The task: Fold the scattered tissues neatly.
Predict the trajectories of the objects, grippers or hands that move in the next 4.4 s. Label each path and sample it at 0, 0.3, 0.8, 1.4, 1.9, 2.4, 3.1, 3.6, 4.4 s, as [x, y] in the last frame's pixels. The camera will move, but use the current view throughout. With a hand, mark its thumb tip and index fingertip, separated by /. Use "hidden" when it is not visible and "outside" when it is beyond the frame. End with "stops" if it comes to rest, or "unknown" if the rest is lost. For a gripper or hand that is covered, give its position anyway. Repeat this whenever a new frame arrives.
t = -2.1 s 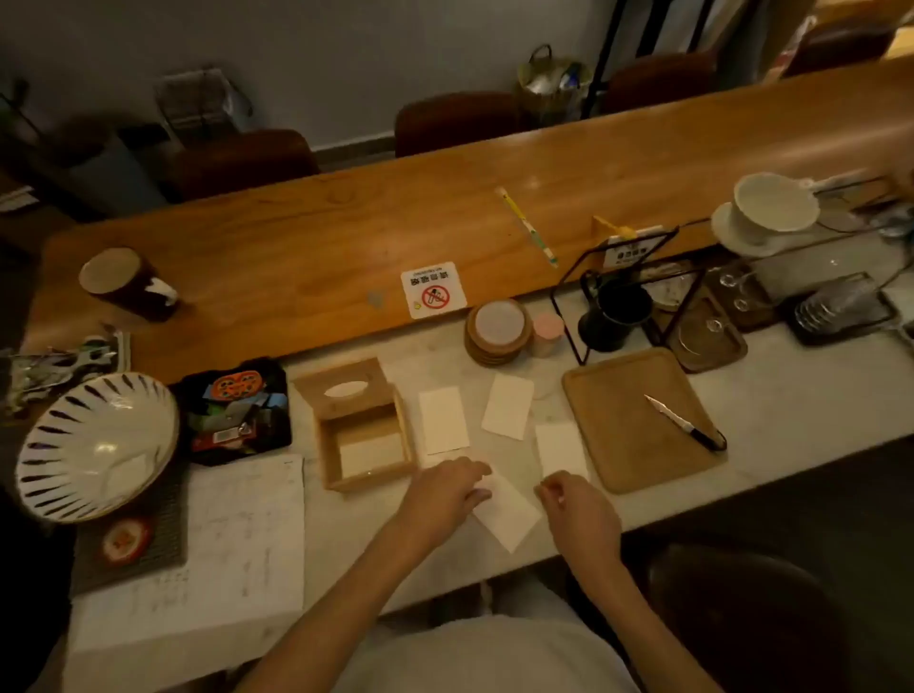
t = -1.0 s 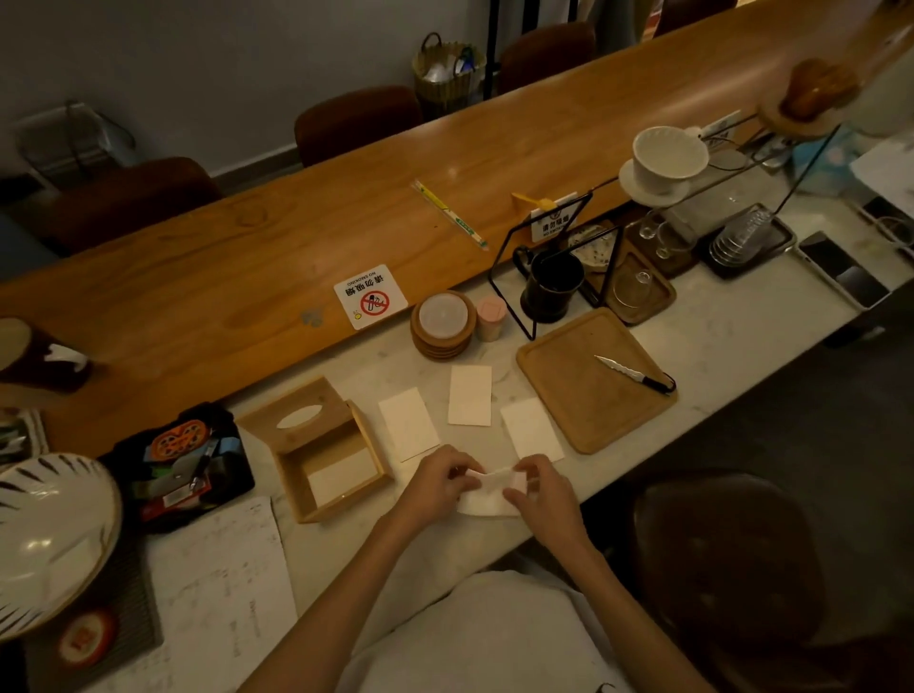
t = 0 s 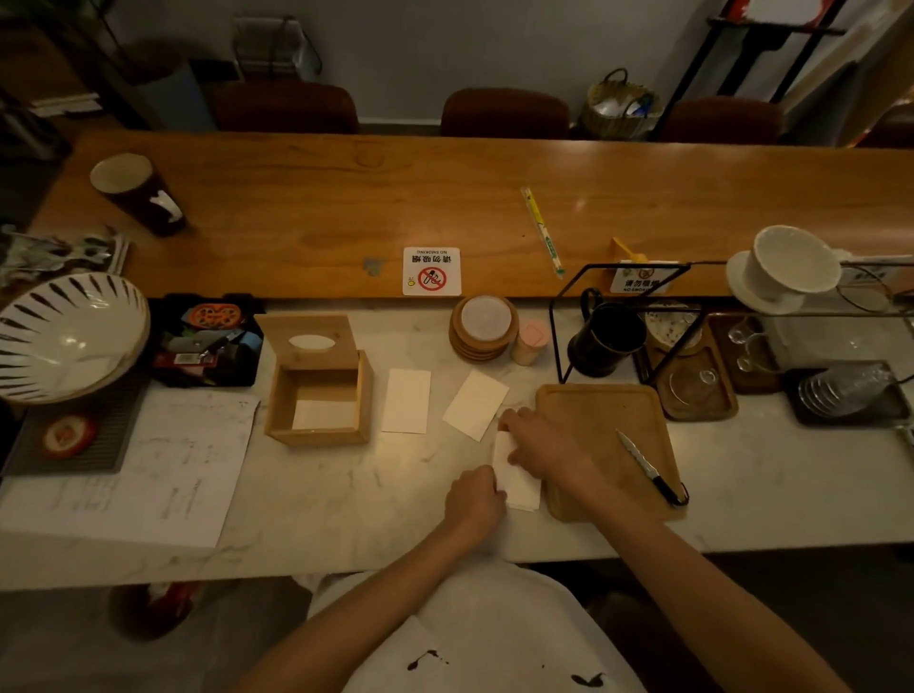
white folded tissue: [517, 470] [516, 482] [473, 404] [478, 424] [403, 400] [453, 431] [488, 453] [483, 438] [488, 439]
left hand: [503, 489]/[492, 488] [505, 488]/[482, 470] [472, 417]/[456, 423] [465, 443]/[452, 441] [410, 419]/[401, 428] [439, 448]/[415, 422] [469, 465]/[463, 422] [455, 450]/[475, 423] [451, 446]/[466, 419]
right hand: [511, 455]/[505, 426] [512, 462]/[506, 443] [480, 392]/[481, 373] [479, 413]/[479, 400] [405, 394]/[396, 362] [474, 435]/[470, 416] [499, 458]/[522, 420] [501, 449]/[509, 403] [510, 444]/[513, 418]

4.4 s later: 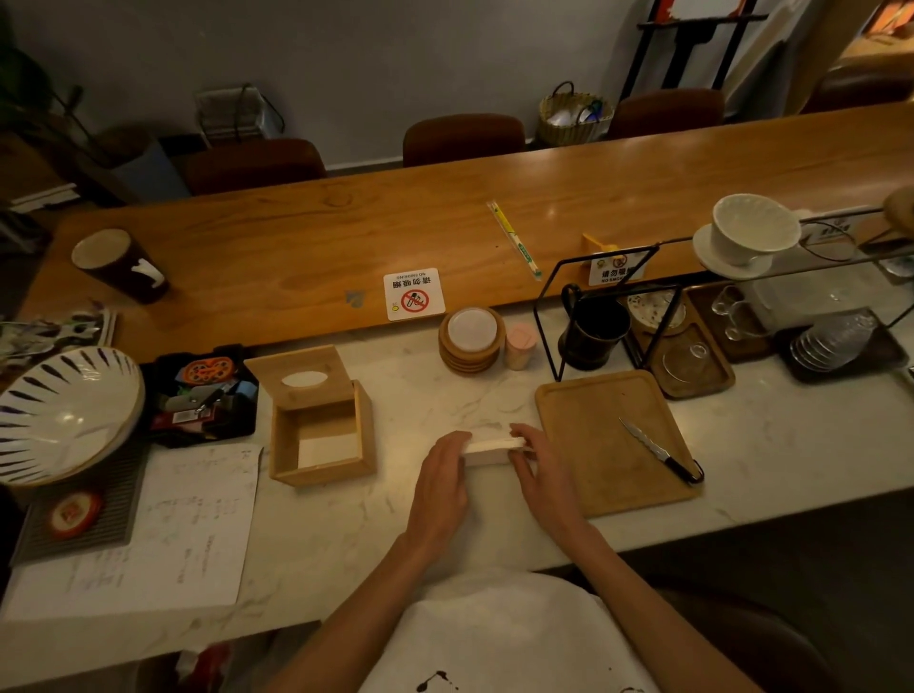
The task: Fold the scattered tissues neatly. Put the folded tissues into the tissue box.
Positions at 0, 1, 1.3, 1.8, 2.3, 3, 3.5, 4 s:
white folded tissue: [493, 449] [486, 457] [480, 462] [428, 476] [443, 448] [308, 432] [316, 449] [318, 450]
left hand: [457, 462]/[467, 432] [461, 455]/[461, 443] [455, 459]/[452, 447] [409, 463]/[412, 453] [283, 457]/[273, 414] [275, 465]/[275, 426] stops
right hand: [515, 450]/[514, 423] [511, 449]/[509, 427] [502, 453]/[502, 423] [437, 468]/[425, 463] [444, 453]/[440, 442] [314, 416]/[301, 402] [323, 445]/[309, 429] [326, 445]/[296, 423]

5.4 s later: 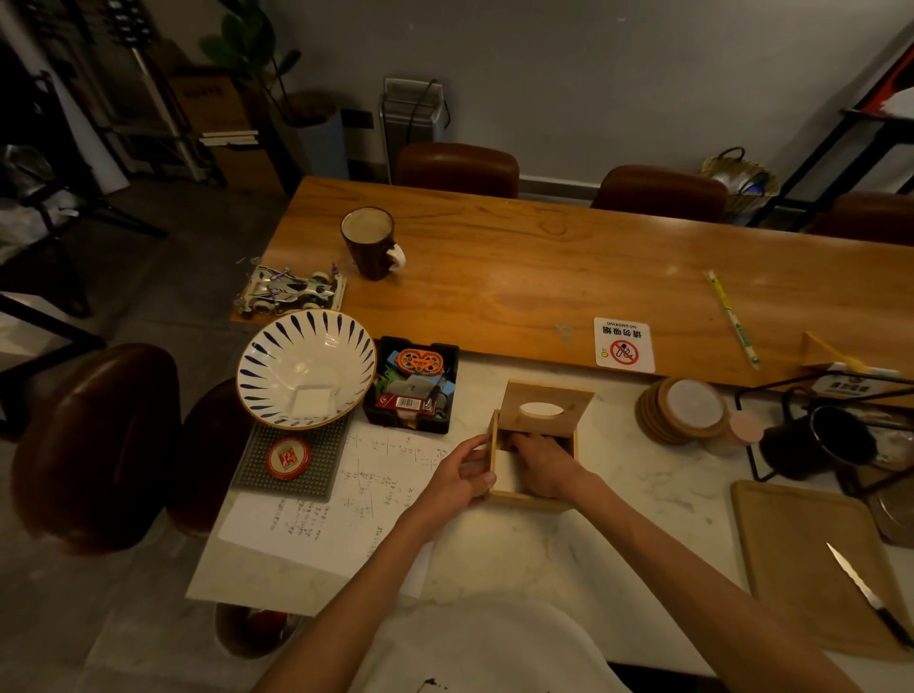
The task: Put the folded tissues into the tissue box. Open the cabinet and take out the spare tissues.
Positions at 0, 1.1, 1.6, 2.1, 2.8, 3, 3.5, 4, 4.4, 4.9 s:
white folded tissue: [511, 472] [530, 474] [528, 474] [527, 469] [527, 469] [527, 469] [527, 469] [527, 469] hidden hidden
left hand: [492, 475]/[492, 436] [499, 468]/[496, 460] [518, 473]/[526, 434] [502, 453]/[494, 436] [507, 597]/[481, 536] [504, 593]/[476, 534] [493, 588]/[480, 535] [490, 587]/[484, 541] [497, 604]/[483, 575] [503, 605]/[484, 577]
right hand: [523, 472]/[510, 442] [558, 472]/[561, 467] [547, 469]/[546, 440] [597, 467]/[561, 457] [580, 579]/[609, 536] [577, 587]/[604, 542] [582, 587]/[603, 543] [587, 601]/[597, 561] [608, 618]/[599, 609] [605, 641]/[597, 636]

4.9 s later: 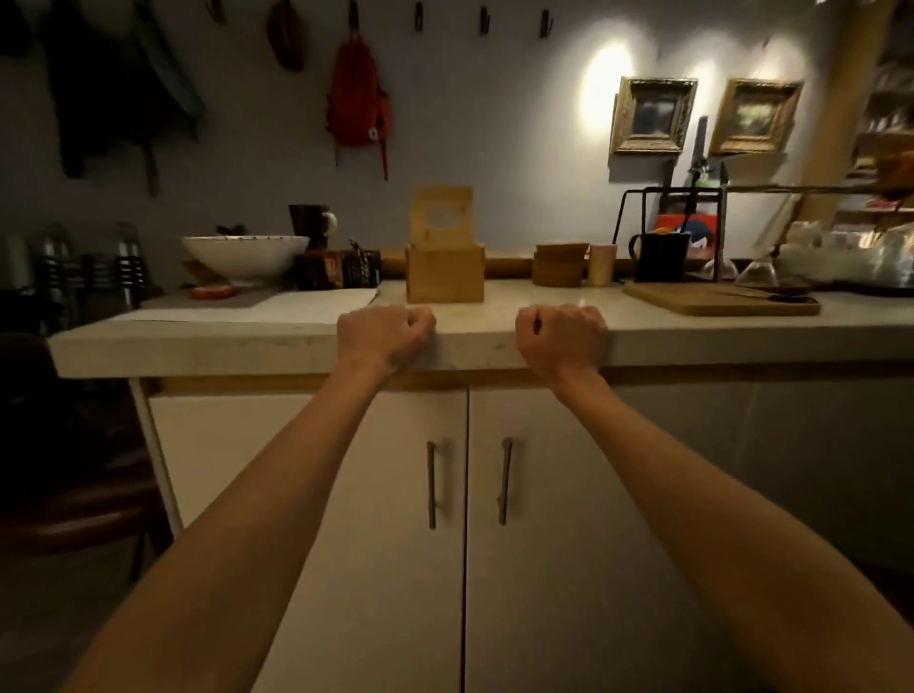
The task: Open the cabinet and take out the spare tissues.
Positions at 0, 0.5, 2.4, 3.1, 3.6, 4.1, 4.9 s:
white cabinet door: [326, 540] [330, 566] outside outside [305, 560] [315, 543] [315, 490]
thick stack of white tissues: hidden hidden [253, 514] [261, 529] [501, 294] [527, 316] [400, 167]
left hand: [426, 305]/[410, 334] [431, 450]/[430, 454] [63, 524]/outside outside [412, 502]/[416, 542] [433, 447]/[439, 478] [335, 78]/[331, 158]
right hand: [532, 304]/[535, 340] [523, 471]/[507, 434] [249, 485]/[258, 506] [251, 550]/[261, 502] [500, 306]/[508, 264] [520, 320]/[531, 283] [361, 186]/[356, 258]

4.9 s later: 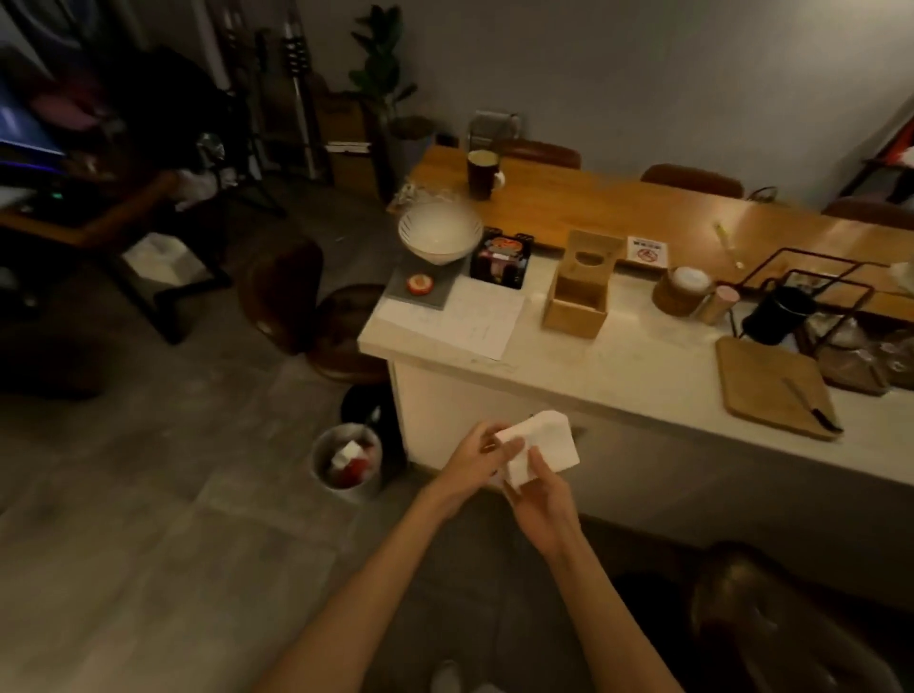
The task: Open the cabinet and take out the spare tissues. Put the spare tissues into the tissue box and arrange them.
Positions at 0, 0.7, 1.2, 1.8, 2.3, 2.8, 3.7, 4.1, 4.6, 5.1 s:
thick stack of white tissues: [538, 446] [611, 343] [588, 348] [585, 353] [585, 355] [583, 357] [607, 345] [636, 319] [582, 275] [572, 302]
left hand: [522, 441]/[513, 433] [596, 343]/[604, 328] [579, 353]/[577, 335] [583, 358]/[559, 336] [568, 357]/[574, 341] [568, 366]/[572, 343] [600, 335]/[602, 325] [544, 282]/[541, 277] [545, 301]/[548, 288] [544, 301]/[547, 289]
right hand: [522, 454]/[513, 444] [620, 355]/[627, 336] [600, 358]/[605, 339] [589, 357]/[617, 340] [600, 365]/[602, 349] [599, 364]/[595, 348] [608, 341]/[594, 331] [645, 311]/[623, 320] [585, 267]/[578, 256] [571, 293]/[559, 290]

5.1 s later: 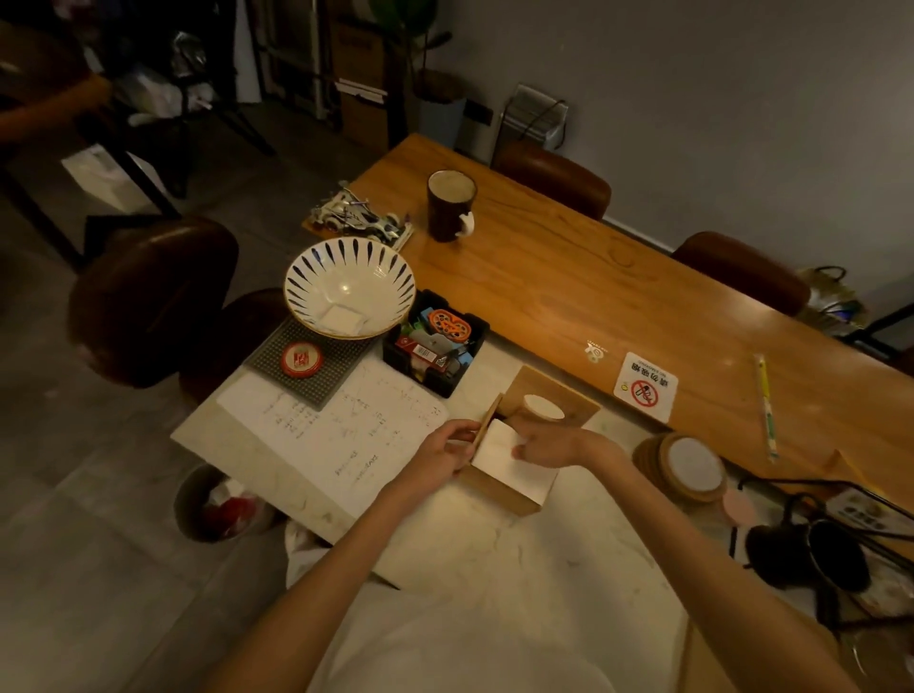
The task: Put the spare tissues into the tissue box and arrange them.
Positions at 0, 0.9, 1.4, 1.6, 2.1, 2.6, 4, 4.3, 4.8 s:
left hand: [470, 450]/[481, 428] [470, 442]/[478, 425] [472, 448]/[486, 414] [478, 455]/[509, 428] [472, 464]/[481, 449] [469, 464]/[478, 446] [480, 446]/[492, 433] [481, 465]/[493, 439] [489, 406]/[488, 399]
right hand: [512, 450]/[502, 428] [507, 458]/[500, 443] [506, 460]/[489, 422] [546, 460]/[529, 434] [522, 487]/[542, 477] [521, 492]/[541, 470] [536, 481]/[537, 472] [531, 483]/[534, 476] [566, 445]/[576, 425]

